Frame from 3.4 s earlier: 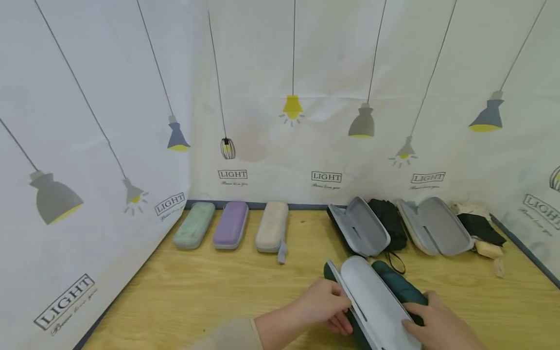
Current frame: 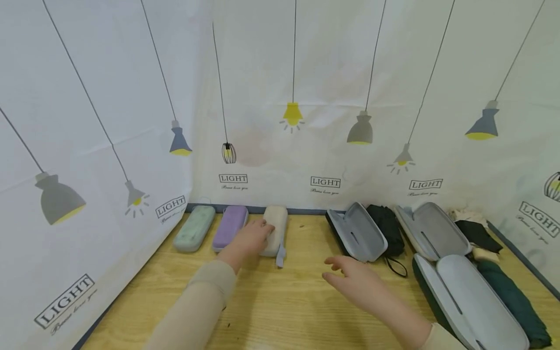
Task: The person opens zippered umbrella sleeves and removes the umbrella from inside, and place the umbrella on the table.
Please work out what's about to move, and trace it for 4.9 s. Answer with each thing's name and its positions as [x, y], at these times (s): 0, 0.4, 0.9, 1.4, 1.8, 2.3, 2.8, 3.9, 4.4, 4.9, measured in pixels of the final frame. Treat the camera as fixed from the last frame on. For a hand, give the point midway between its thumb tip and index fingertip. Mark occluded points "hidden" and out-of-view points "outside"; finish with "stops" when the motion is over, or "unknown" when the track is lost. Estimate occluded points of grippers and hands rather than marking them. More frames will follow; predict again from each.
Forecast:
beige zippered case: [274, 230] [275, 234] [280, 246] [288, 258] [291, 260] [291, 261] [290, 264] [296, 273] [295, 276] [289, 276]
left hand: [272, 229] [271, 235] [277, 248] [285, 263] [287, 262] [293, 249] [288, 253] [296, 271] [288, 277] [285, 267]
right hand: [319, 264] [311, 264] [289, 284] [305, 282] [312, 279] [310, 281] [316, 279] [312, 301] [306, 305] [305, 304]

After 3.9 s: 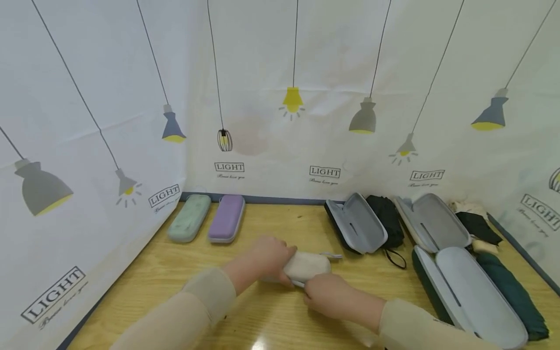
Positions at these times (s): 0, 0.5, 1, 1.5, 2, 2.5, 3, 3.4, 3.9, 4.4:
beige zippered case: [296, 267] [294, 272] [288, 272] [289, 268] [291, 266] [289, 265] [288, 278] [286, 277] [287, 275] [289, 272]
left hand: [294, 263] [287, 270] [283, 260] [278, 273] [291, 271] [292, 277] [278, 266] [273, 278] stops
right hand: [310, 294] [305, 298] [304, 297] [309, 287] [307, 302] [314, 296] [327, 284] [327, 272] [327, 271] [329, 282]

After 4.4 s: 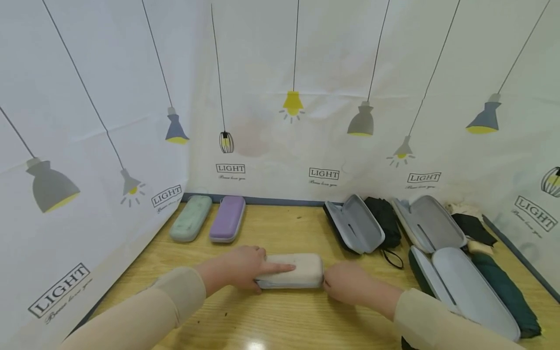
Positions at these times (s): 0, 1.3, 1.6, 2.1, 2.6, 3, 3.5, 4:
beige zippered case: [288, 271] [299, 257] [294, 260] [295, 254] [297, 253] [301, 252] [308, 252] [311, 250]
cream patterned folded umbrella: hidden hidden hidden hidden [299, 262] [299, 262] [295, 250] [294, 249]
left hand: [277, 276] [290, 263] [291, 258] [288, 257] stops
right hand: [327, 281] [293, 269] [296, 259] [297, 261] [303, 245] [301, 249] [299, 254] [296, 249]

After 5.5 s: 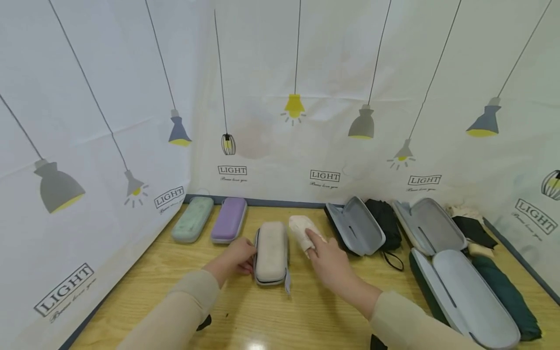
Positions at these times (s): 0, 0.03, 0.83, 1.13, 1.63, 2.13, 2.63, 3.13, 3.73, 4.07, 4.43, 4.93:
beige zippered case: [271, 253] [271, 253] [272, 252] [273, 250] [280, 233] [282, 222] stops
cream patterned folded umbrella: [310, 241] [311, 242] [307, 253] [308, 251] [306, 236] [306, 224] stops
purple zippered case: [229, 220] [229, 220] [229, 220] [229, 220] [229, 220] [229, 220] [229, 220] [229, 220] [231, 220] [234, 225] [235, 232] [236, 244]
left hand: [258, 248] [257, 248] [280, 257] [279, 261] [284, 244] [285, 233] [285, 230] [256, 219] [242, 221] [243, 227] [242, 237] [233, 248]
right hand: [306, 234] [307, 235] [309, 263] [308, 264] [305, 253] [304, 242] [303, 233] [300, 232] [298, 244] [297, 252] [295, 260] [294, 266]

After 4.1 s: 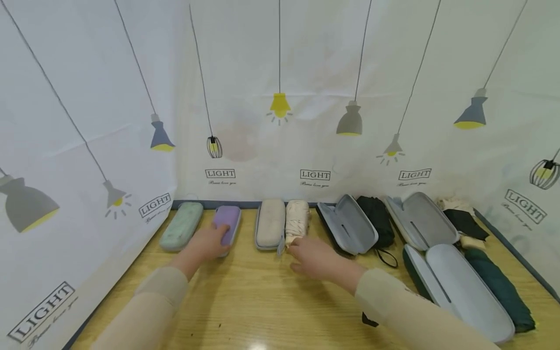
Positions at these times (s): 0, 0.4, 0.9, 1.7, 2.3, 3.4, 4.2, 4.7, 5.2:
purple zippered case: [224, 230] [225, 237] [226, 249] [221, 272] [247, 280] [293, 291] [293, 286] [293, 282] [305, 285]
left hand: [233, 232] [232, 242] [224, 254] [208, 266] [232, 273] [275, 276] [277, 276] [278, 276] [289, 285]
right hand: [290, 255] [287, 264] [286, 270] [280, 282] [287, 293] [323, 276] [332, 286] [323, 298] [300, 309]

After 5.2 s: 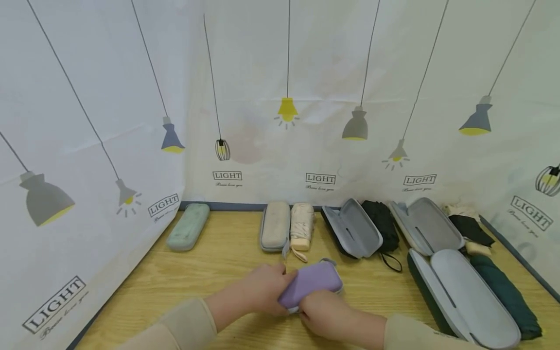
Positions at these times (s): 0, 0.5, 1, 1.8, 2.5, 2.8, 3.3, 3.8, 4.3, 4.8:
purple zippered case: [310, 286] [314, 289] [325, 290] [324, 299] [327, 305] [332, 307] [322, 298] [312, 284] stops
left hand: [293, 285] [308, 304] [324, 303] [328, 309] [318, 287] [313, 286] [306, 290] [299, 283] [304, 289] [307, 297]
right hand: [305, 310] [313, 318] [329, 317] [346, 309] [351, 298] [355, 292] [363, 292] [344, 293] [329, 295] [325, 300]

